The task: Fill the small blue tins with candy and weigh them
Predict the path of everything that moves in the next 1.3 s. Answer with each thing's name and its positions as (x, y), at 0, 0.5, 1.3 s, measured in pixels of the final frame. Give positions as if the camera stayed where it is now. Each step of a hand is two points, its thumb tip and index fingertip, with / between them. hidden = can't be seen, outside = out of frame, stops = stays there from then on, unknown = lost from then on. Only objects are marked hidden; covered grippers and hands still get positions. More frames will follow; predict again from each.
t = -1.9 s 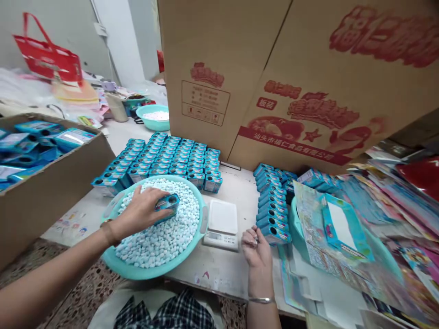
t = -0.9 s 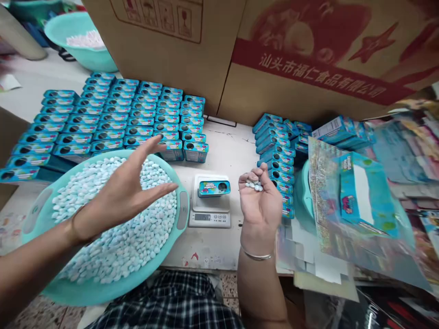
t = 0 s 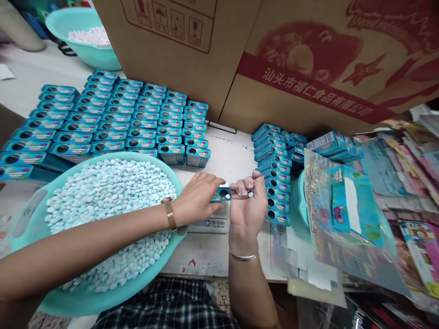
small blue tin: (219, 195) (219, 197) (230, 207)
handful of pale blue candies: (249, 193) (275, 210) (292, 250)
left hand: (223, 205)/(226, 185) (219, 195)/(219, 188) (245, 180)/(240, 163)
right hand: (261, 174)/(256, 174) (287, 189)/(283, 193) (301, 231)/(297, 233)

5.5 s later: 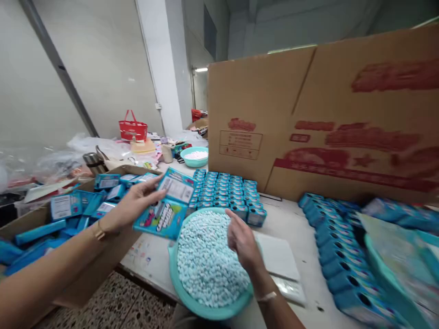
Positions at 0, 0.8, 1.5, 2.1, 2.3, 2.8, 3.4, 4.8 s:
small blue tin: (176, 187) (242, 241) (219, 234) (194, 219) (191, 223) (168, 210) (208, 232) (200, 232)
small blue tin: (161, 218) (227, 230) (211, 249) (196, 232) (192, 235) (173, 224) (206, 244) (201, 244)
left hand: (166, 190)/(166, 176) (216, 253)/(234, 255) (198, 244)/(217, 229) (200, 239)/(199, 205) (197, 239)/(185, 208) (182, 226)/(165, 203) (201, 249)/(209, 233) (201, 249)/(202, 231)
right hand: (234, 221)/(228, 214) (258, 244)/(262, 255) (227, 226)/(236, 237) (195, 284)/(192, 275) (205, 262)/(203, 260) (198, 227)/(196, 223) (234, 239)/(235, 227) (229, 215)/(216, 218)

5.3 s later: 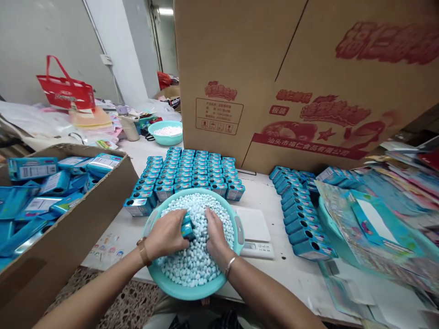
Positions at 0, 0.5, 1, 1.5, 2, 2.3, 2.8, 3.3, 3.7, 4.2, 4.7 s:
small blue tin: (185, 221) (182, 213) (179, 213) (179, 213) (178, 215) (172, 221) (173, 224) (188, 213) (185, 213) (184, 223) (190, 223)
small blue tin: (187, 232) (183, 226) (180, 225) (181, 225) (179, 228) (172, 235) (171, 235) (190, 225) (187, 225) (185, 239) (195, 238)
handful of pale blue candies: (203, 228) (200, 222) (195, 213) (190, 214) hidden hidden hidden hidden hidden hidden hidden
left hand: (184, 239)/(187, 219) (187, 232)/(177, 208) (184, 231)/(176, 206) (187, 230)/(176, 206) (185, 235)/(175, 209) (180, 243)/(171, 211) (173, 243)/(168, 214) (191, 234)/(185, 209) (189, 232)/(183, 207) (190, 245)/(180, 215) (202, 244)/(190, 212)

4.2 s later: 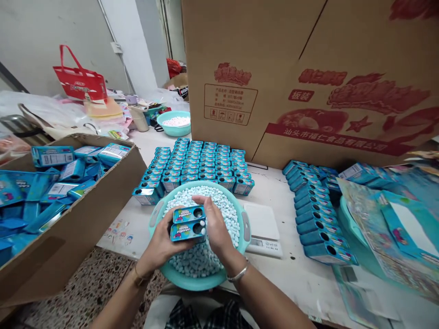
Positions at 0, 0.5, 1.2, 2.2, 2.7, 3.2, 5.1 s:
small blue tin: (189, 215) (194, 215) (272, 199) (269, 211) (269, 211) (269, 211) (283, 167)
small blue tin: (188, 231) (198, 232) (276, 210) hidden hidden (189, 207) hidden
handful of pale blue candies: hidden hidden hidden hidden (221, 217) (211, 213) (305, 261)
left hand: (193, 238)/(184, 207) (205, 238)/(194, 205) (286, 220)/(272, 189) unknown
right hand: (209, 197)/(196, 197) (228, 202)/(217, 193) (298, 198)/(285, 193) (201, 243)/(202, 228) (221, 199)/(213, 206) (211, 216)/(206, 214) (304, 249)/(291, 249)

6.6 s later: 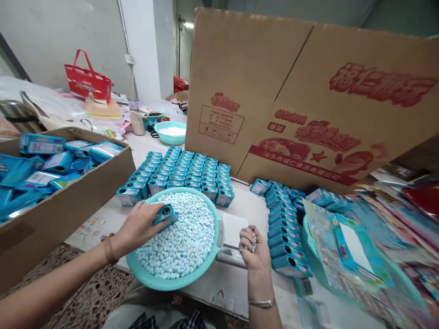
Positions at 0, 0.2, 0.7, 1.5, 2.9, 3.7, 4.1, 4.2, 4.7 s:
small blue tin: (163, 215) (187, 200) (247, 222) stops
handful of pale blue candies: (253, 243) (267, 243) (278, 225) (270, 213) (289, 228) (263, 211) stops
left hand: (169, 223)/(169, 206) (196, 208)/(196, 196) (250, 229)/(251, 214) (228, 207)/(229, 187) (236, 217)/(237, 195) (246, 227)/(249, 209) stops
right hand: (252, 230)/(257, 232) (266, 226)/(271, 230) (285, 211)/(284, 217) (277, 199)/(273, 204) (293, 218)/(291, 221) (271, 199)/(265, 203) stops

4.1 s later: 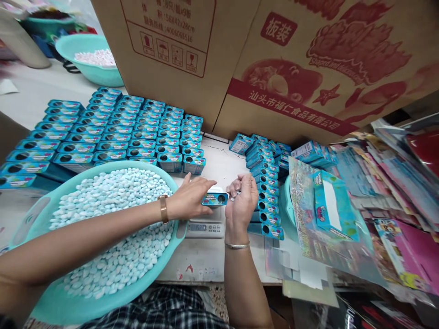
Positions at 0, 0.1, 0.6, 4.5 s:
left hand: (212, 211)/(219, 184) (212, 211)/(218, 184) (212, 211)/(218, 184) outside

